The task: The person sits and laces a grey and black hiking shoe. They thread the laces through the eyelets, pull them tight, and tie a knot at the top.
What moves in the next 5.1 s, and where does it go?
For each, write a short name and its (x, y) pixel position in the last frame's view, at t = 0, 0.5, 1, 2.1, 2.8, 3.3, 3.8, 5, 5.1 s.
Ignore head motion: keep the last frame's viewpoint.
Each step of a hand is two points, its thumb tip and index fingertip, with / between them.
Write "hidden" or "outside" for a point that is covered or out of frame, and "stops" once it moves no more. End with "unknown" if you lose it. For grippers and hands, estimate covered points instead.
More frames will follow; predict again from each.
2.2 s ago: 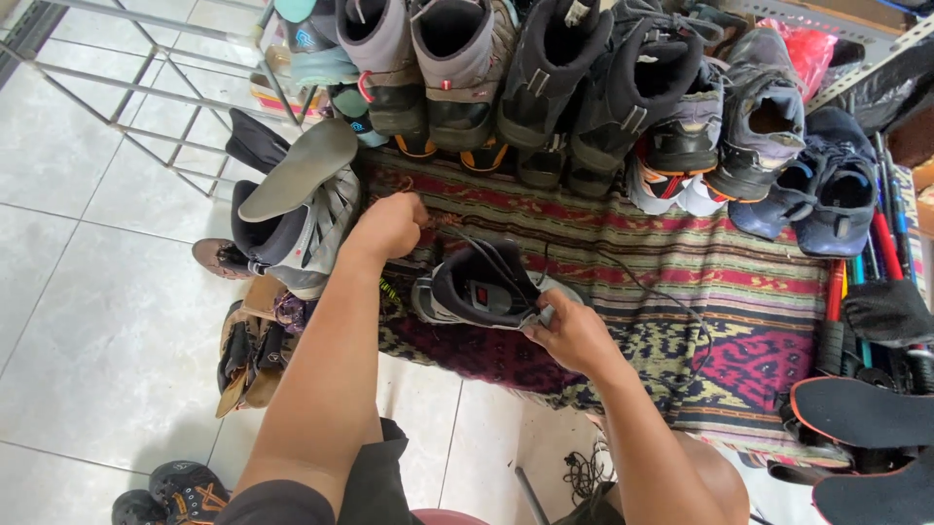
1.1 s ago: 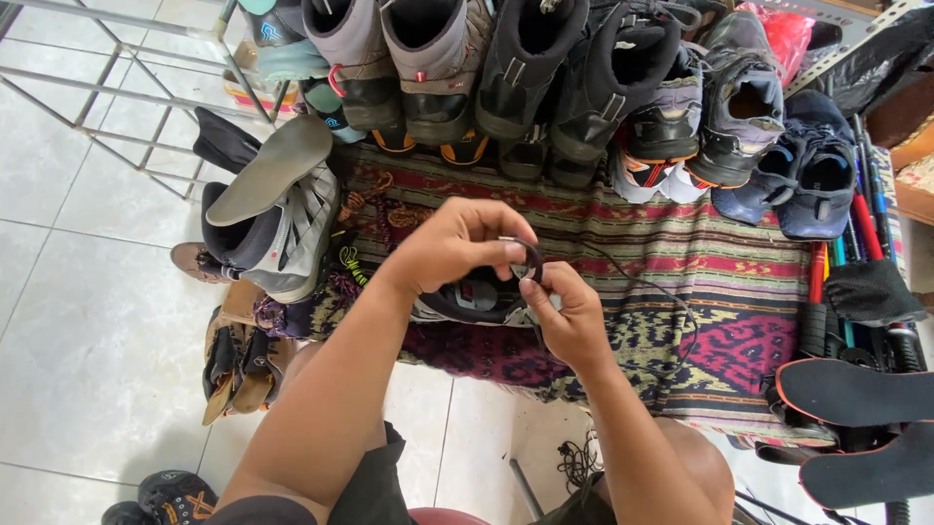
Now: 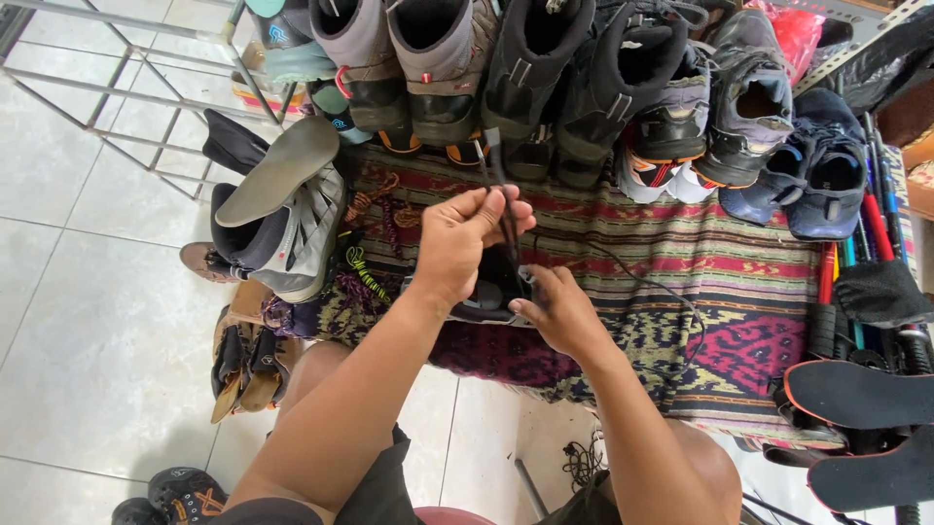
grey and black hiking shoe: (490, 296) (491, 297) (488, 307) (495, 301) (495, 301) (472, 280) (480, 286) stops
black shoelace: (508, 226) (517, 228) (522, 237) (577, 240) (551, 224) (575, 267) (637, 259) (582, 253) (554, 239)
left hand: (497, 192)/(511, 186) (514, 189)/(526, 184) (516, 200)/(537, 193) (558, 246)/(576, 228) (566, 215)/(580, 216) (540, 309)/(552, 249) (548, 283)/(542, 288) (547, 247)/(530, 275) (549, 249)/(531, 276)
right hand: (515, 301)/(529, 268) (520, 279)/(523, 271) (491, 288)/(504, 275) (588, 233)/(586, 221) (534, 287)/(549, 245) (588, 250)/(576, 261) (790, 230)/(771, 229) (605, 291)/(615, 272) (594, 299)/(592, 283)

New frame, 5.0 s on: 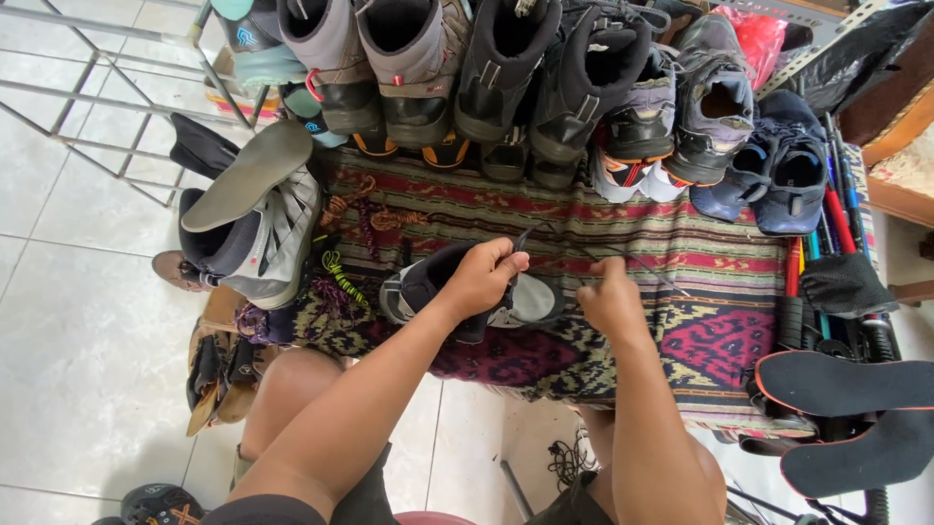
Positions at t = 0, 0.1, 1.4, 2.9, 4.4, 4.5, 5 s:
grey and black hiking shoe: (460, 292) (458, 292) (458, 290) (453, 295) (449, 294) (452, 294) (484, 301)
black shoelace: (562, 255) (535, 241) (550, 279) (555, 284) (561, 267) (554, 273) (519, 240)
left hand: (529, 250)/(512, 277) (530, 251)/(513, 278) (533, 283)/(509, 300) (522, 242)/(524, 244) (542, 293)/(539, 302) (544, 304)/(543, 313) (503, 201)/(505, 190)
right hand: (585, 292)/(594, 274) (574, 300)/(572, 285) (561, 321)/(570, 298) (575, 259)/(558, 291) (541, 274)/(540, 282) (556, 261)/(551, 269) (686, 251)/(638, 240)

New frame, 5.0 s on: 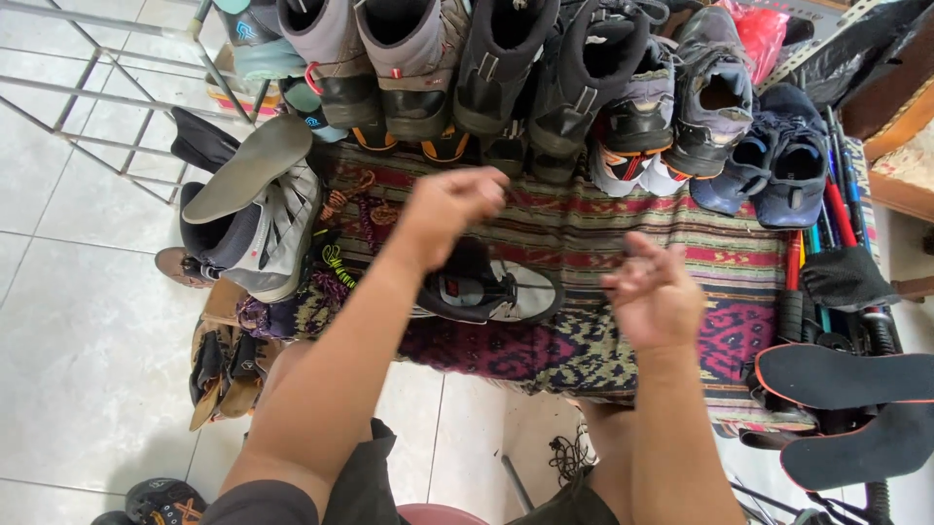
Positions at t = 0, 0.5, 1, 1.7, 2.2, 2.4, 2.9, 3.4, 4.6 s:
grey and black hiking shoe: (482, 289) (482, 289) (482, 289) (530, 277) (529, 278) (522, 279) (502, 286) (506, 283) (495, 274)
black shoelace: (518, 233) (543, 281) (560, 323) (518, 293) (527, 293) (526, 294) (519, 296) (520, 280) (523, 266)
left hand: (501, 194)/(504, 183) (554, 269)/(557, 265) (552, 340)/(550, 342) (501, 299)/(497, 297) (506, 291)/(522, 297) (506, 293)/(524, 296) (507, 294)/(507, 300) (523, 260)/(525, 262) (537, 256)/(530, 248)
right hand: (685, 242)/(636, 232) (532, 336)/(520, 329) (670, 245)/(653, 238) (524, 321)/(524, 319) (541, 306)/(534, 306) (536, 304)/(531, 306) (528, 314)/(528, 310) (521, 275)/(518, 285) (519, 282)/(519, 286)

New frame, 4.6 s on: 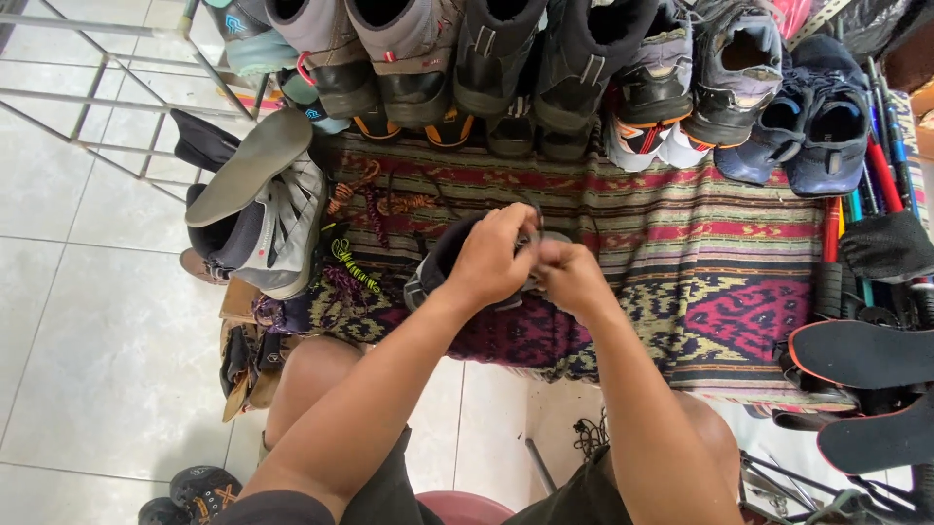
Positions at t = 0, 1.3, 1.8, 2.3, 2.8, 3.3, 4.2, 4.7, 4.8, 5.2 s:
grey and black hiking shoe: (482, 267) (476, 268) (471, 269) (471, 269) (471, 269) (506, 275) (497, 292) (481, 290) (481, 289) (470, 286)
black shoelace: (531, 248) (562, 241) (565, 257) (553, 257) (561, 255) (551, 270) (520, 265) (620, 274) (618, 275) (531, 276)
left hand: (544, 237)/(536, 229) (546, 257)/(542, 274) (562, 280)/(552, 309) (552, 230)/(552, 254) (560, 273)/(535, 291) (497, 266)/(492, 240) (495, 259)/(495, 256) (503, 249)/(501, 241) stops
right hand: (529, 264)/(529, 268) (560, 237)/(555, 223) (586, 224)/(565, 221) (568, 255)/(557, 252) (588, 222)/(580, 219) (573, 242)/(567, 229) (534, 261)/(525, 267) (522, 283)/(513, 277) (517, 273)/(514, 272) (535, 244)/(530, 246)

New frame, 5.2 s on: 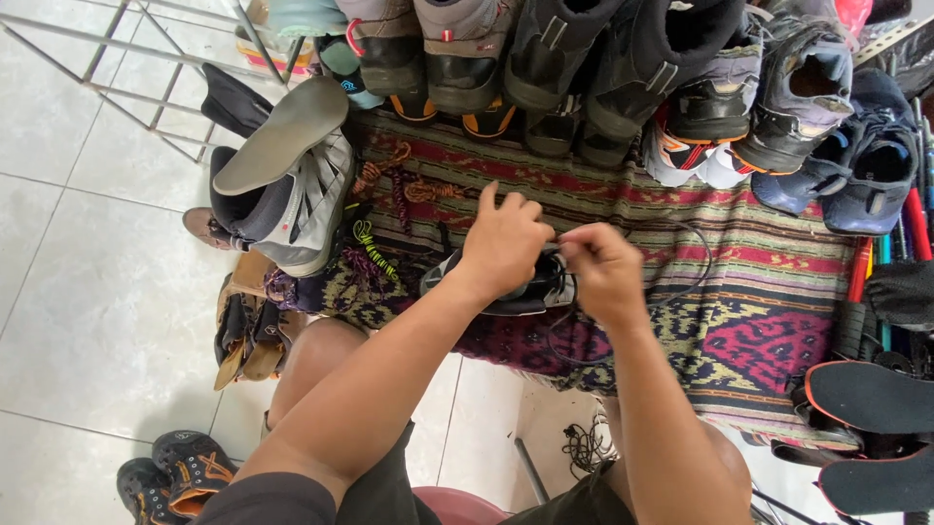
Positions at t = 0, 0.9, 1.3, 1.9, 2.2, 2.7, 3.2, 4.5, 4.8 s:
grey and black hiking shoe: (504, 281) (523, 285) (539, 287) (530, 284) (526, 282) (521, 273) (523, 282) (554, 275) (554, 275)
black shoelace: (559, 277) (574, 282) (570, 278) (580, 250) (576, 261) (599, 280) (639, 256) (573, 263) (607, 245)
left hand: (535, 245)/(539, 238) (580, 257)/(562, 259) (594, 246)/(582, 242) (597, 237)/(576, 251) (591, 232)/(585, 238) (569, 252)/(550, 254) (579, 244)/(562, 258) (540, 188)/(528, 160) (606, 222)/(625, 261)
right hand: (567, 245)/(562, 246) (592, 246)/(597, 235) (576, 248)/(575, 258) (593, 255)/(589, 244) (582, 245)/(577, 253) (665, 245)/(658, 226) (557, 300)/(563, 270) (649, 242)/(638, 234) (613, 251)/(597, 270)

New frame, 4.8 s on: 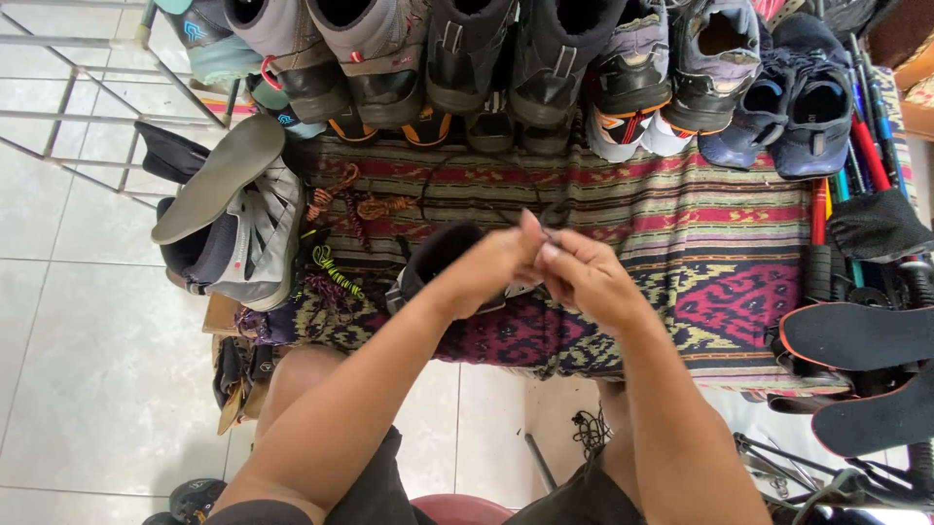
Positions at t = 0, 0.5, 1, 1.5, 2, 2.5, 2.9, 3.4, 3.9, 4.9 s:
grey and black hiking shoe: (455, 270) (455, 270) (477, 269) (476, 272) (477, 275) (477, 276) (466, 272) (456, 273) (456, 283) (462, 266)
black shoelace: (543, 233) (565, 257) (622, 273) (518, 273) (512, 272) (510, 267) (508, 267) (517, 266) (503, 246) (506, 253)
left hand: (533, 211)/(565, 246) (550, 292)/(540, 309) (527, 322)/(525, 284) (477, 277)/(503, 252) (475, 275)/(501, 260) (500, 252)/(502, 259) (495, 262)/(512, 252) (501, 267)/(509, 259) (509, 225)/(512, 234) (503, 234)/(502, 241)
right hand: (550, 238)/(539, 259) (583, 226)/(552, 213) (655, 207)/(649, 196) (527, 273)/(520, 274) (517, 286)/(514, 285) (513, 287)/(510, 286) (517, 288)/(513, 283) (549, 224)/(540, 228) (506, 266)/(501, 270) (511, 279)/(504, 248)

